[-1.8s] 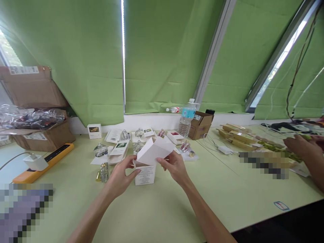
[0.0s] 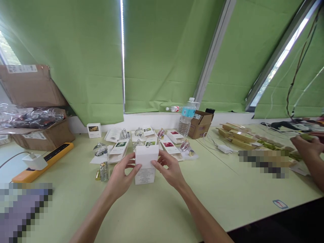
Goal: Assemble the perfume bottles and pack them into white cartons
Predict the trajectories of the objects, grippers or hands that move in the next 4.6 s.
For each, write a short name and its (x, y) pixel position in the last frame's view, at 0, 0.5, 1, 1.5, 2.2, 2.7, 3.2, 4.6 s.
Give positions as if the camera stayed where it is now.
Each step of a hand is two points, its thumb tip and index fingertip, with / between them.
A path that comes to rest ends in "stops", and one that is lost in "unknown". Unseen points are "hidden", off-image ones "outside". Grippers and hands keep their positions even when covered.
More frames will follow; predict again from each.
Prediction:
white folded cardboard insert: (147, 156) (146, 159) (146, 161) (146, 162) (145, 164) (144, 164) hidden hidden
left hand: (140, 165)/(140, 154) (139, 164)/(141, 156) (141, 165)/(142, 156) (141, 166)/(140, 159) (141, 168)/(143, 162) (141, 169)/(139, 162) (137, 162)/(138, 160) (137, 170)/(137, 152)
right hand: (154, 162)/(153, 151) (155, 162)/(154, 151) (155, 161)/(153, 160) (155, 163)/(154, 163) (156, 163)/(151, 161) (155, 164)/(149, 162) (153, 168)/(149, 168) (156, 162)/(151, 154)

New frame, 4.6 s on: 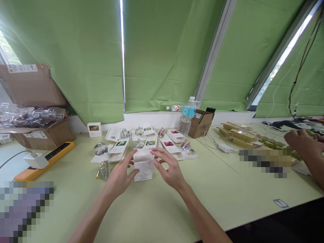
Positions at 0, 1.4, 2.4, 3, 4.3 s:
gold bottle cap: (99, 174) (104, 165) hidden (92, 188) (122, 191)
left hand: (137, 169)/(137, 152) (114, 154)/(113, 149) (101, 176)/(100, 176) (94, 192)/(94, 188) (125, 193)/(126, 201)
right hand: (156, 161)/(151, 153) (160, 155)/(157, 159) (160, 156)/(159, 162) (157, 160)/(158, 168) (135, 194)/(132, 196)

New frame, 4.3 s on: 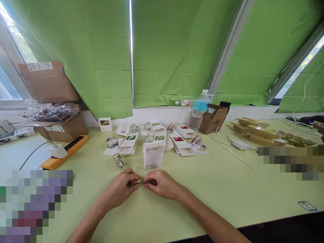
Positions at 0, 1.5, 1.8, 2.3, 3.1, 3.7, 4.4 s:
oval glass perfume bottle: (118, 161) (118, 161) (118, 161) (118, 161) (118, 161) (123, 162) (132, 163)
gold bottle cap: (135, 182) (133, 178) (132, 178) (125, 175) stops
left hand: (138, 184)/(139, 191) (135, 180)/(138, 181) (134, 180)/(135, 177) (126, 178)/(131, 175) (113, 164)/(112, 152) (120, 164)/(121, 157) (128, 164)/(128, 158)
right hand: (147, 185)/(144, 187) (141, 184)/(139, 179) (140, 182)/(137, 181) (142, 179)/(142, 185) (141, 178)/(139, 179) (143, 176)/(139, 174) (144, 175)/(141, 163)

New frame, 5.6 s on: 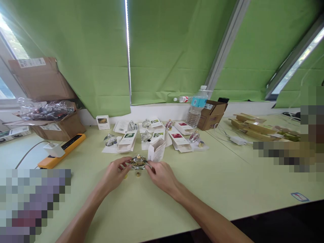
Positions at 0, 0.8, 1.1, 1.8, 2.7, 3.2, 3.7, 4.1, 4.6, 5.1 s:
oval glass perfume bottle: (139, 163) (140, 163) (140, 164) (140, 164) (139, 165) (141, 168) (143, 171) stops
small gold sprayer collar: (138, 174) (138, 174) (138, 174) (139, 176) (143, 167) (147, 162) (146, 163) stops
left hand: (132, 164)/(134, 160) (133, 165)/(135, 161) (133, 166)/(135, 159) (134, 167)/(136, 159) (134, 168)/(137, 162) (135, 171)/(139, 164) (137, 174)/(140, 167) stops
right hand: (148, 166)/(150, 172) (145, 172)/(144, 175) (143, 177)/(137, 174) (142, 178)/(138, 177) (145, 171)/(142, 169) (149, 164)/(145, 160) (148, 164)/(144, 159) (149, 165)/(144, 159) (147, 166)/(142, 161) (147, 167)/(141, 160)

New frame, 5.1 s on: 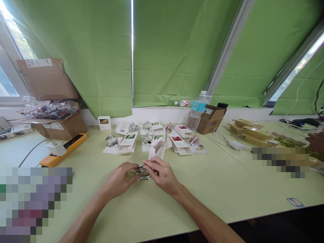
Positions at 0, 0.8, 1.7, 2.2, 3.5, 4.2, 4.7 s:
left hand: (138, 176)/(142, 169) (141, 176)/(147, 162) (142, 176)/(148, 163) stops
right hand: (148, 168)/(142, 161) (147, 167)/(142, 163) (146, 166)/(144, 165) (146, 166)/(144, 165) (147, 166)/(143, 169) (147, 166)/(142, 165) (146, 166)/(143, 162)

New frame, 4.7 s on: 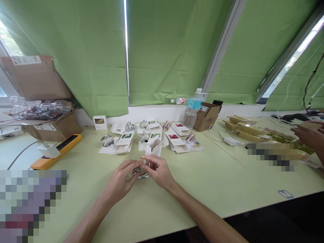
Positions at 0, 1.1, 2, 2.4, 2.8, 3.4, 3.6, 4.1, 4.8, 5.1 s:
gold bottle cap: hidden hidden hidden hidden hidden hidden (121, 175) (121, 175) (120, 172) (120, 167)
left hand: (139, 172)/(144, 164) (139, 172)/(145, 163) (138, 171)/(141, 161) (139, 171)/(142, 166) (139, 171)/(142, 167) (131, 164)/(132, 158) (125, 160)/(126, 156) (125, 162)/(124, 163) (124, 176)/(123, 174) (124, 170)/(124, 170)
right hand: (142, 165)/(139, 161) (140, 166)/(140, 164) (141, 166)/(139, 163) (140, 166)/(140, 160) (140, 165)/(143, 167) (139, 167)/(140, 163) (139, 167)/(140, 163) (148, 158)/(144, 161) (146, 171)/(142, 162) (144, 173)/(141, 166)

